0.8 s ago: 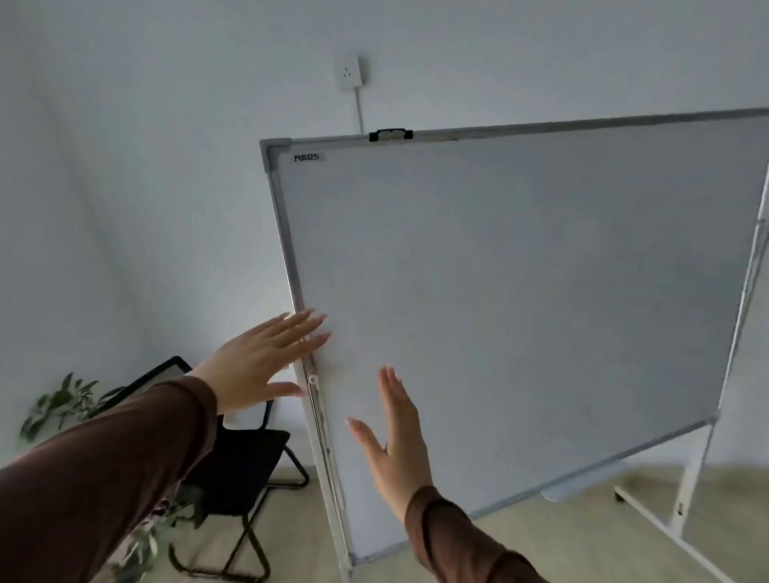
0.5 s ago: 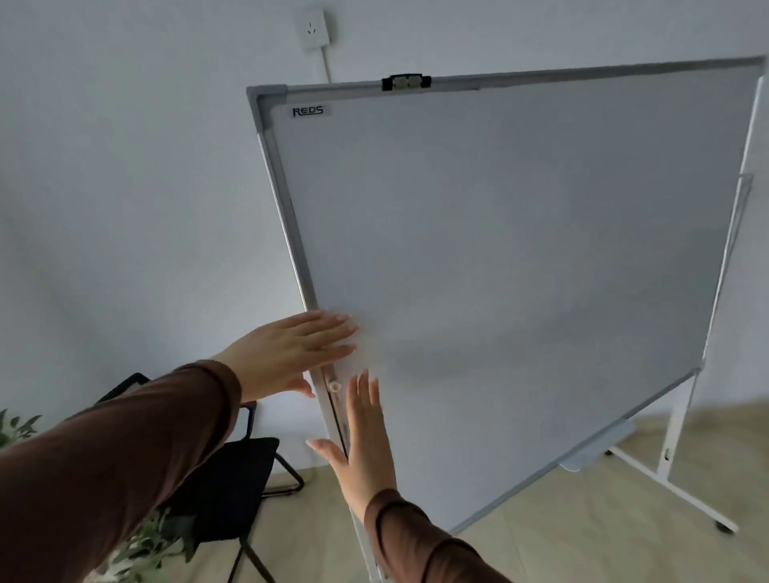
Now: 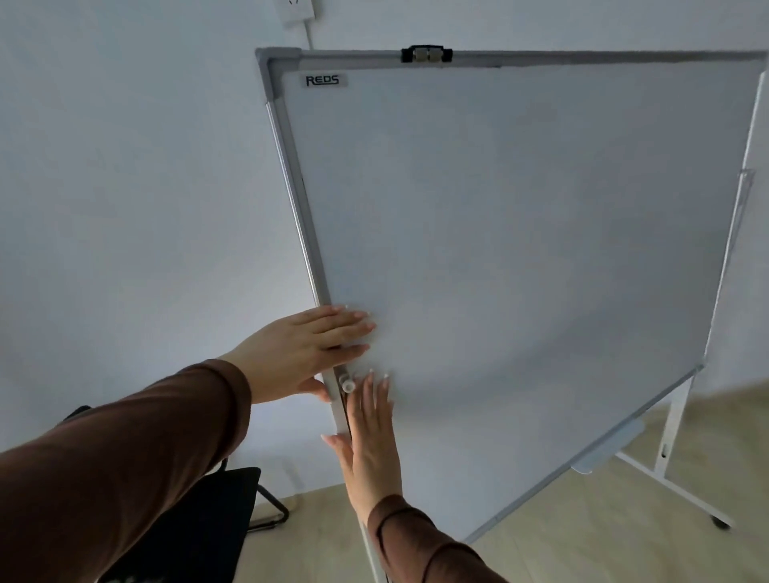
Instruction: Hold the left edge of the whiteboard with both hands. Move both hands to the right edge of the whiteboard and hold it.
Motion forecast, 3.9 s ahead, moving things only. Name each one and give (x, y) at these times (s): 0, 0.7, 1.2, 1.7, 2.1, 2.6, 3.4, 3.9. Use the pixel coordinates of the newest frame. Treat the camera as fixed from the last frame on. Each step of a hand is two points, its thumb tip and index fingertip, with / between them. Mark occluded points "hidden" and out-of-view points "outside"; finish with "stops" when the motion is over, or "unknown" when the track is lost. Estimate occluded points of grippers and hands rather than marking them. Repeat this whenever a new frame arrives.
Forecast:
whiteboard on wheeled stand: (553, 270) (485, 247) (471, 242) (522, 248) (522, 248) (522, 248) (497, 249) (483, 255)
left hand: (331, 393)/(358, 336) (309, 327)/(326, 296) (314, 290)/(330, 266) (361, 285)/(373, 265) (562, 285)/(561, 257) (742, 320)/(730, 275) (759, 249)/(721, 258) (736, 249)/(706, 256)
right hand: (329, 426)/(355, 379) (305, 384)/(320, 334) (314, 337)/(326, 297) (360, 320)/(366, 286) (584, 282)/(593, 249) (754, 264)/(760, 225) (768, 226)/(752, 203) (750, 220)/(731, 202)

